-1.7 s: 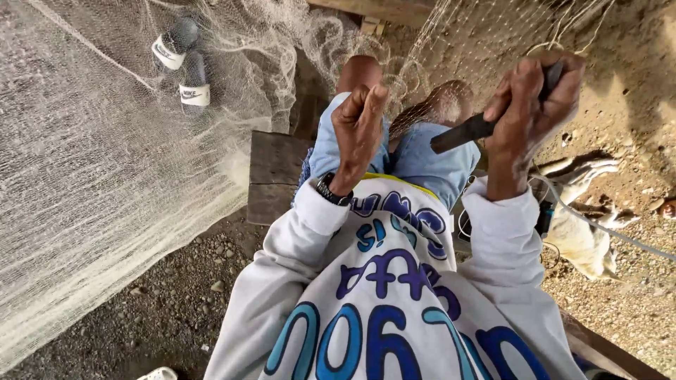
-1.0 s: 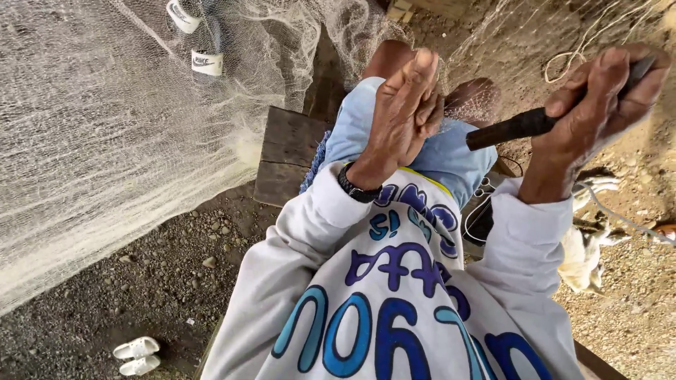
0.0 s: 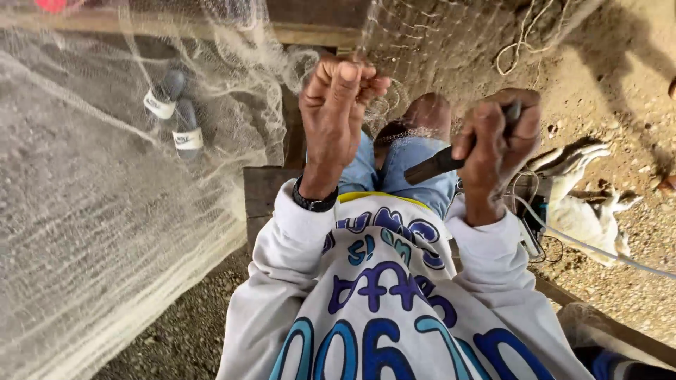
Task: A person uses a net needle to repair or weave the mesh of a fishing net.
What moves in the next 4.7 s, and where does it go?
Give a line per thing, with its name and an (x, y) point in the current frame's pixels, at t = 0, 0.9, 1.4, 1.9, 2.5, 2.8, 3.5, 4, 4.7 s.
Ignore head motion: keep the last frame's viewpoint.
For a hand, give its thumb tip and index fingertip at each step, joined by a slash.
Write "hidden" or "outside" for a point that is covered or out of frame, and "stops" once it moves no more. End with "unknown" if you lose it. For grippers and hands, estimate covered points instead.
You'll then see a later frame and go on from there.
black-handled net knife: (467, 150) (474, 136) (457, 144) (450, 150) (443, 152) (442, 155) (469, 237) (442, 260) (466, 186)
white fishing net: (433, 53) (502, 19) (475, 22) (450, 27) (460, 27) (444, 26) (434, 17) (432, 22) (439, 32)
left hand: (352, 70)/(358, 77) (475, 0)/(495, 11) (457, 36)/(434, 77) (415, 67)/(423, 57) (422, 38)/(440, 45) (432, 94)/(436, 78) (422, 104)/(425, 88) (422, 110)/(421, 84) (433, 119)/(437, 98)
right hand: (491, 101)/(488, 107) (483, 103)/(486, 106) (466, 106)/(469, 110) (456, 110)/(459, 116) (444, 112)/(447, 118) (431, 119)/(439, 116) (489, 180)/(455, 189) (439, 213)/(426, 209) (460, 118)/(445, 92)

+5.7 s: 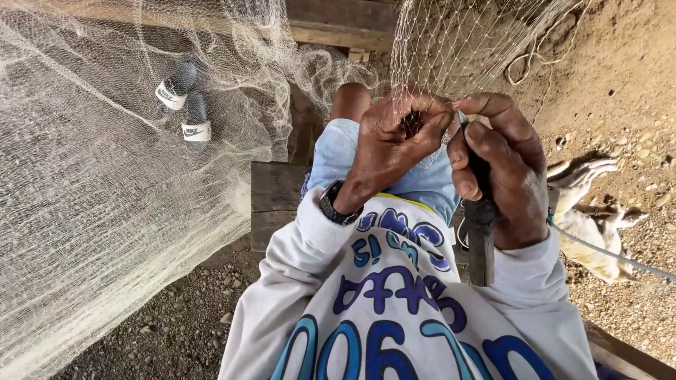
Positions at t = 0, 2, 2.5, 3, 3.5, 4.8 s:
black-handled net knife: (478, 198) (512, 196) (481, 201) (479, 199) (485, 202) (484, 206)
right hand: (474, 126)/(462, 106) (514, 115)/(508, 93) (472, 131)/(463, 110) (469, 128)/(463, 111) (472, 129)/(461, 111) (476, 134)/(464, 105)

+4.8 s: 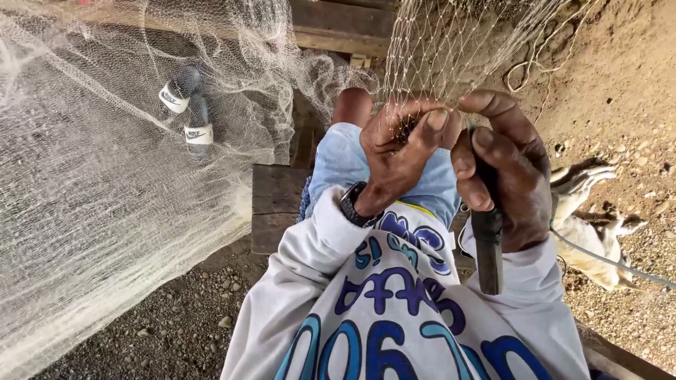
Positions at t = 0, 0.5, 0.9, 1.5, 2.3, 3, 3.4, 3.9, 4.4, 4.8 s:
black-handled net knife: (486, 207) (479, 203) (481, 201) (484, 201) (488, 180) (478, 168) (478, 175) (469, 168) (457, 167) (455, 163)
white fishing net: (444, 53) (452, 54) (454, 55) (453, 56) (459, 55) (481, 54) (501, 58) (482, 52) (472, 47) (460, 48)
left hand: (440, 120)/(440, 111) (444, 122)/(440, 112) (445, 119)/(441, 111) (438, 118)/(444, 110) (450, 128)/(456, 119) (449, 141)/(445, 126) (391, 91)/(472, 51) (449, 41)/(479, 50) (451, 67)/(460, 74) (434, 71)/(445, 75)
right hand: (478, 136)/(465, 108) (469, 133)/(458, 111) (470, 131)/(460, 112) (472, 129)/(460, 109) (509, 116)/(508, 101) (468, 123)/(472, 119) (476, 128)/(483, 129) (473, 118)/(476, 121) (455, 120)/(455, 126) (456, 117)/(462, 123)

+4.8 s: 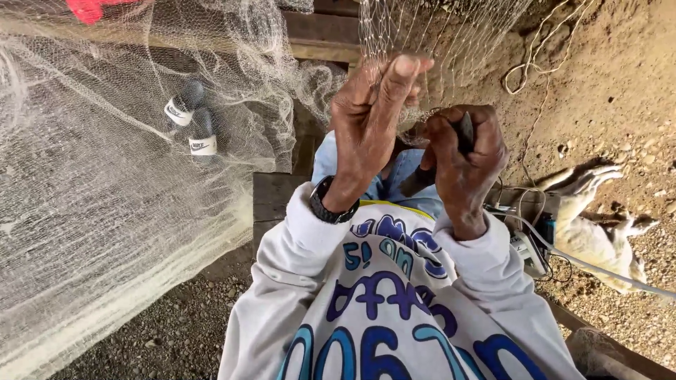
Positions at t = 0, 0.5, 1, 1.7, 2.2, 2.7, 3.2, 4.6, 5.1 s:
black-handled net knife: (443, 161) (438, 159) (440, 160) (439, 164) (431, 171) (430, 177) (429, 178) (479, 193) (443, 275)
white fishing net: (438, 51) (431, 58) (433, 53) (440, 40) (426, 59) (419, 69) (424, 66) (436, 59) (430, 66)
left hand: (410, 73)/(424, 77) (396, 47)/(426, 54) (401, 66)/(419, 82) (408, 78)/(428, 77) (382, 76)/(406, 70) (374, 50)/(392, 45) (364, 27)/(375, 22) (419, 132)/(406, 94) (415, 144)/(408, 149)
right hand: (442, 117)/(447, 123) (438, 122)/(446, 122) (444, 115)/(444, 122) (440, 120)/(442, 127) (435, 134)/(435, 137) (438, 143)/(437, 146) (437, 146)/(436, 152) (519, 153)/(495, 147) (444, 235)/(427, 226)

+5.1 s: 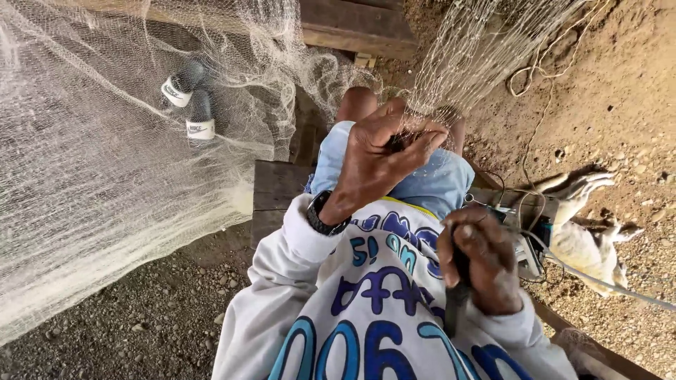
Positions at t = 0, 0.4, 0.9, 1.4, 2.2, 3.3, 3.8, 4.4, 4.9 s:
black-handled net knife: (461, 274) (478, 220) (482, 214) (482, 214) (494, 217) (500, 218) (502, 224) (495, 217) (519, 188)
white fishing net: (467, 58) (466, 64) (467, 65) (470, 66) (483, 65) stops
left hand: (443, 139)/(434, 144) (439, 138)/(438, 132) (444, 131)/(444, 132) (446, 130)/(415, 145) (455, 136)/(429, 148) (456, 136)/(444, 140) (456, 138)/(444, 131) (455, 135)/(444, 137) (452, 141)/(445, 144)
right hand: (463, 233)/(447, 224) (466, 150)/(456, 129) (471, 141)/(459, 123) (473, 140)/(458, 123) (480, 146)/(469, 124) (485, 144)/(475, 125) (488, 146)/(477, 123) (481, 143)/(470, 125) (504, 131)/(493, 126)

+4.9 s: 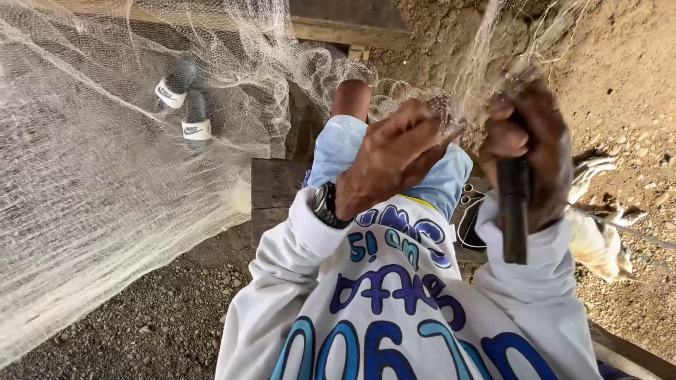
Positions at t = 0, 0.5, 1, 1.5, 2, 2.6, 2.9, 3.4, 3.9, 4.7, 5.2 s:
black-handled net knife: (513, 177) (493, 207) (494, 206) (502, 212) (521, 209) (490, 209) (491, 207) (529, 181) (493, 213) (485, 208) (491, 211)
left hand: (445, 132)/(438, 135) (449, 127)/(422, 132) (449, 130)/(448, 128) (451, 129)/(450, 113) (448, 135)/(445, 125) (445, 131)/(443, 128) (444, 130)/(445, 119) (445, 141)/(448, 120) (438, 130)/(441, 117) stops
right hand: (497, 119)/(486, 116) (472, 131)/(459, 114) (475, 131)/(462, 113) (484, 136)/(474, 116) (519, 134)/(509, 115) (472, 138)/(457, 120) (472, 135)/(458, 120) (537, 105)/(522, 79) (476, 139)/(464, 114) stops

